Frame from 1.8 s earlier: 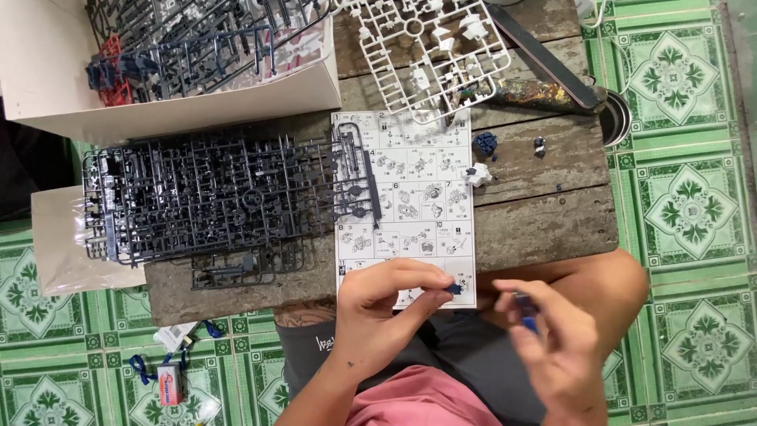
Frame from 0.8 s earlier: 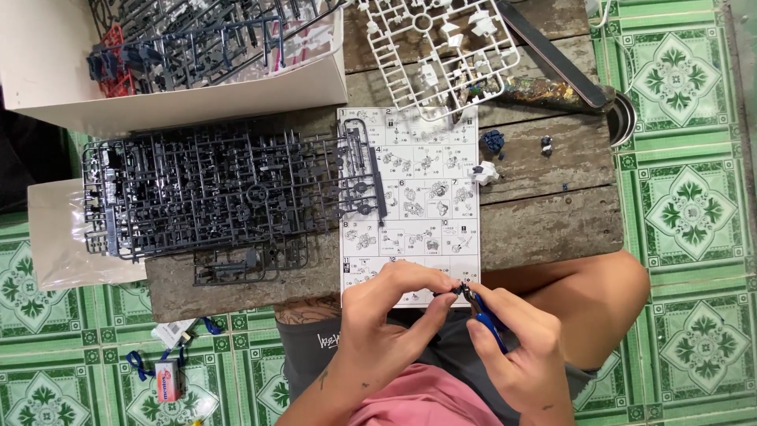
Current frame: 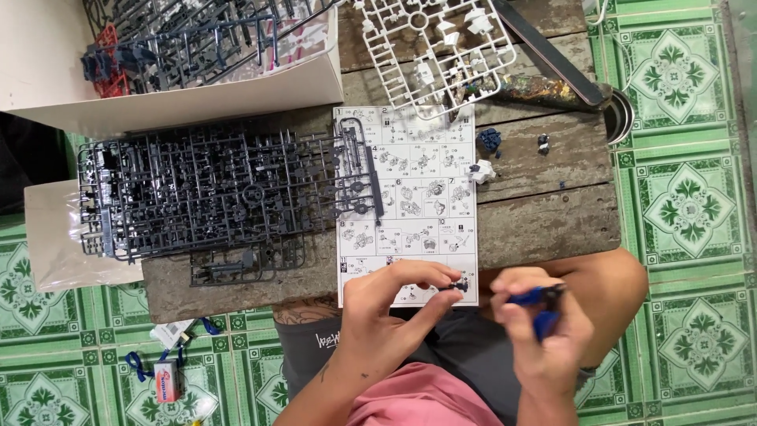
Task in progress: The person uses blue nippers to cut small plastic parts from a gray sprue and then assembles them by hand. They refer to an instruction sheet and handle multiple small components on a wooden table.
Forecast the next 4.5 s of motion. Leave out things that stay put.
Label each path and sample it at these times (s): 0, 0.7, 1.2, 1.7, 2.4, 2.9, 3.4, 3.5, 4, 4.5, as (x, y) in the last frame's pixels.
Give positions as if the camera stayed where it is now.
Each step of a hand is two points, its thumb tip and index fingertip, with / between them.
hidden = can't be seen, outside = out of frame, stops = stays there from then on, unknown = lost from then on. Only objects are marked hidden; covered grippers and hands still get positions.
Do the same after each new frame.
blue-handled nippers: (539, 304) (511, 305) (507, 317) (494, 255) (480, 306) (502, 315) (539, 233) (540, 229) (515, 236) (525, 218)
small dark blue plastic part: (458, 286) (462, 294) (468, 298) (476, 279) (487, 255) stops
tiny dark gray plastic part: hidden hidden hidden (446, 278) (453, 284) (456, 285) (444, 277) (441, 276) (418, 259) hidden
left hand: (456, 294)/(445, 284) (453, 300)/(454, 284) (455, 303)/(456, 300) (443, 288)/(435, 284) (440, 282)/(447, 288) (456, 287)/(453, 283) (437, 275)/(444, 271) (435, 273)/(440, 270) (417, 264)/(419, 250) (403, 258)/(405, 250)
right hand: (508, 302)/(512, 293) (475, 298)/(474, 296) (476, 294)/(478, 298) (488, 247)/(492, 238) (457, 286)/(459, 285) (479, 293)/(481, 292) (538, 232)/(544, 219) (535, 230)/(539, 205) (503, 240)/(525, 222) (485, 264)/(493, 245)

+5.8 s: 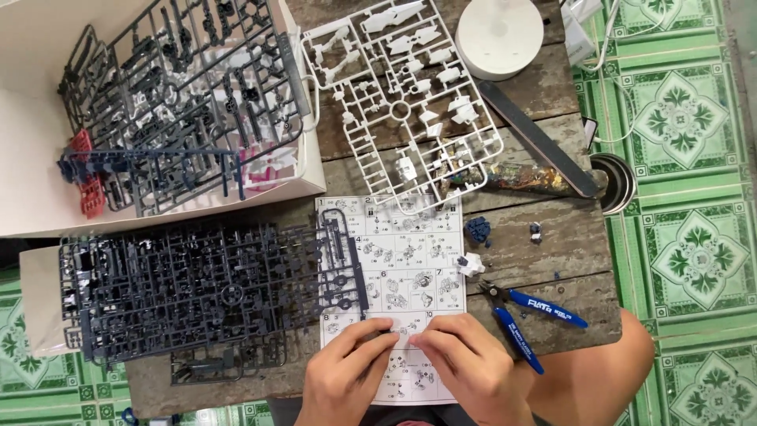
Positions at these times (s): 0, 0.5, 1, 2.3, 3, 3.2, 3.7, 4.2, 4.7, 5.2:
narrow dark blue sprue: (151, 163) (151, 163) (151, 163) (119, 143) (399, 315) stops
small dark blue plastic part: (412, 340) (418, 330) (415, 326) (431, 328) (425, 328) (425, 328) (425, 328) (425, 328) (425, 328) hidden
left hand: (391, 345)/(395, 336) (391, 343)/(392, 334) (400, 358)/(408, 330) (180, 155)/(176, 131) (377, 363)/(346, 298) (327, 360)/(304, 295) (322, 372)/(297, 317) (313, 346)/(294, 301) (315, 370)/(241, 268) (293, 410)/(103, 316)
right hand: (418, 341)/(423, 337) (425, 338)/(422, 328) (427, 331)/(420, 324) (423, 335)/(419, 312) (552, 305)/(513, 296) (556, 300)/(521, 291) (556, 294)/(525, 286) (555, 305)/(524, 291) (545, 278)/(526, 257) (557, 276)/(540, 257)

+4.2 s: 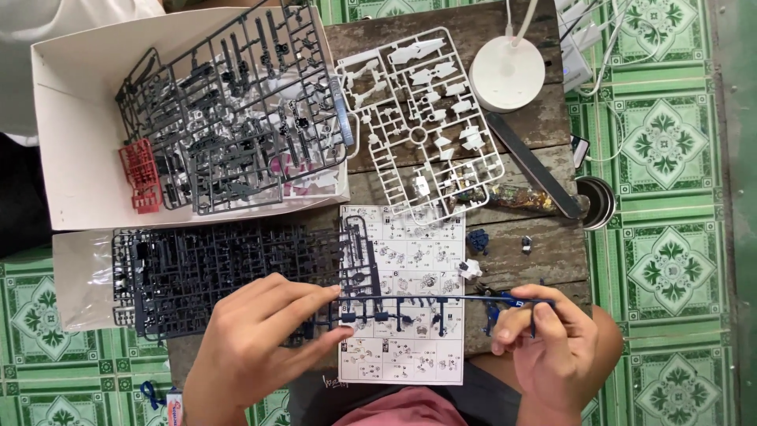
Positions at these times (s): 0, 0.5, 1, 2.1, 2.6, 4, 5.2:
large gray sprue marked A: (267, 270) (267, 270) (267, 270) (267, 270) (267, 270) (398, 354) (426, 303)
narrow dark blue sprue: (412, 306) (404, 306) (408, 309) (199, 142) (169, 160) stops
left hand: (350, 329)/(336, 294) (350, 348)/(303, 267) (338, 376)/(224, 300) (127, 172)/(71, 125) (150, 285)/(125, 274) (325, 344)/(346, 274) (361, 302)/(369, 251)
right hand: (541, 306)/(517, 293) (534, 283)/(520, 264) (545, 281)/(532, 264) (379, 304)/(388, 279) (385, 301)/(389, 283) (498, 239)/(482, 232) (477, 353)/(470, 326)

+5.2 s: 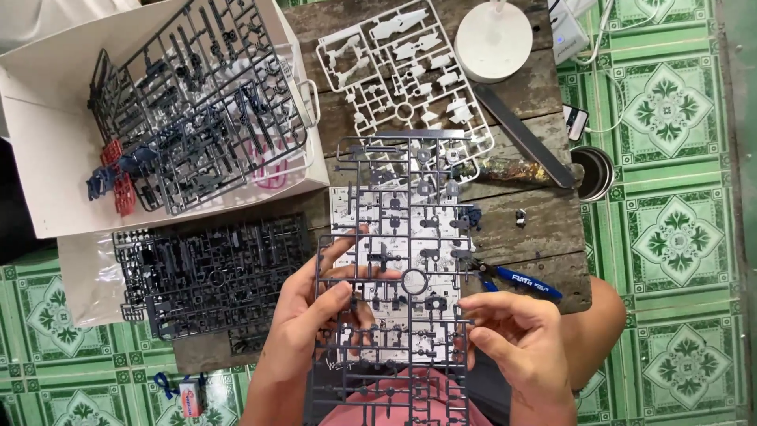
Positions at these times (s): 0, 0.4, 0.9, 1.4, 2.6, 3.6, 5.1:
large gray sprue marked A: (414, 282) (411, 279) (402, 271) (405, 267) (405, 262) (408, 270) (405, 283)
left hand: (347, 282)/(356, 233) (342, 280)/(357, 230) (327, 270)/(349, 225) (327, 269)/(352, 224) (331, 262)/(356, 219) (329, 270)/(358, 223) (331, 282)/(357, 233)
right hand: (469, 329)/(462, 304) (469, 329)/(464, 299) (459, 317)/(456, 289) (463, 309)/(459, 285) (463, 303)/(458, 278) (468, 314)/(465, 289) (461, 331)/(459, 302)

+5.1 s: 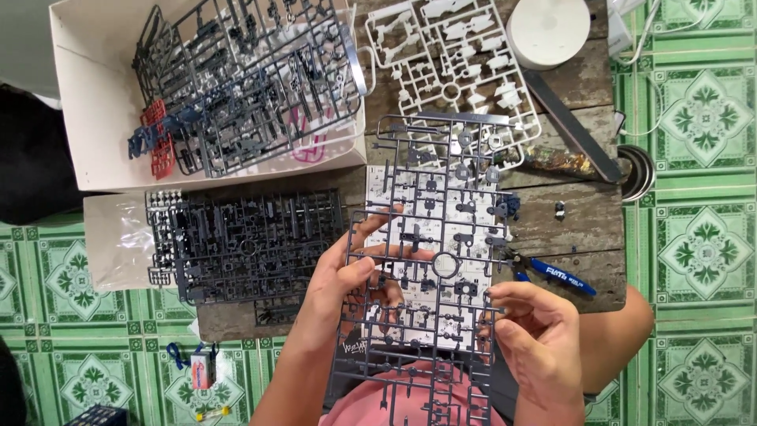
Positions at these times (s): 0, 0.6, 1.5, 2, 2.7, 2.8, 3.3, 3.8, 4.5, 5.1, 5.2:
blue-handled nippers: (541, 273) (541, 273) (541, 273) (546, 279) (538, 313) (527, 307) (548, 298) (536, 304) (488, 335) (480, 314) (475, 309)
large gray sprue marked A: (445, 265) (432, 292) (392, 291) (372, 295) (378, 273) (381, 272) (384, 266) (385, 264) (390, 266) (381, 263) (381, 265)
left hand: (373, 257)/(397, 213) (368, 292)/(386, 243) (361, 349)/(358, 278) (331, 329)/(317, 272) (341, 297)/(325, 249) (346, 293)/(326, 248) (349, 284)/(327, 243) (351, 285)/(327, 242) (348, 291)/(338, 246) stops
right hand: (493, 321)/(491, 292) (481, 346)/(478, 314) (478, 344)/(474, 330) (522, 301)/(553, 260) (534, 322)/(532, 287) (527, 305)/(522, 281) (553, 299)/(534, 275) (547, 306)/(523, 281) (490, 337)/(461, 348) (476, 329)/(468, 271) (471, 319)/(461, 256)

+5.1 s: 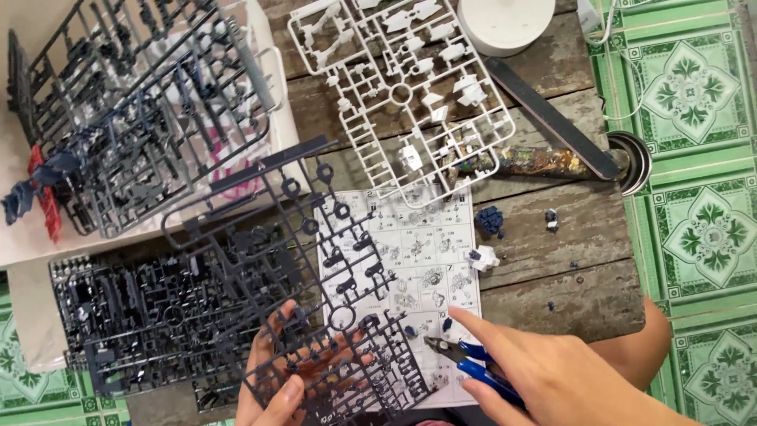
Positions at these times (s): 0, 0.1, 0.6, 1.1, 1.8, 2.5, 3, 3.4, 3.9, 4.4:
blue-handled nippers: (473, 361) (467, 354) (450, 324) (457, 320) (480, 412) outside (470, 422) (470, 419) (470, 410) outside
large gray sprue marked A: (342, 317) (344, 317) (341, 336) (347, 319) (360, 333) (360, 354) (365, 352) (367, 352) (371, 346) (377, 349)
left hand: (299, 362)/(289, 305) (298, 358)/(289, 304) (292, 326)/(350, 347) (291, 354)/(302, 315) (306, 386)/(302, 310) (306, 414)/(305, 330) (304, 412)/(297, 328) (308, 408)/(309, 327) (318, 404)/(317, 324) (318, 401)/(319, 326)
right hand: (470, 384)/(452, 310) (462, 373)/(442, 291) (443, 344)/(417, 269) (448, 336)/(424, 269) (490, 414)/(456, 397) outside/(464, 400) outside outside (467, 417)/outside outside

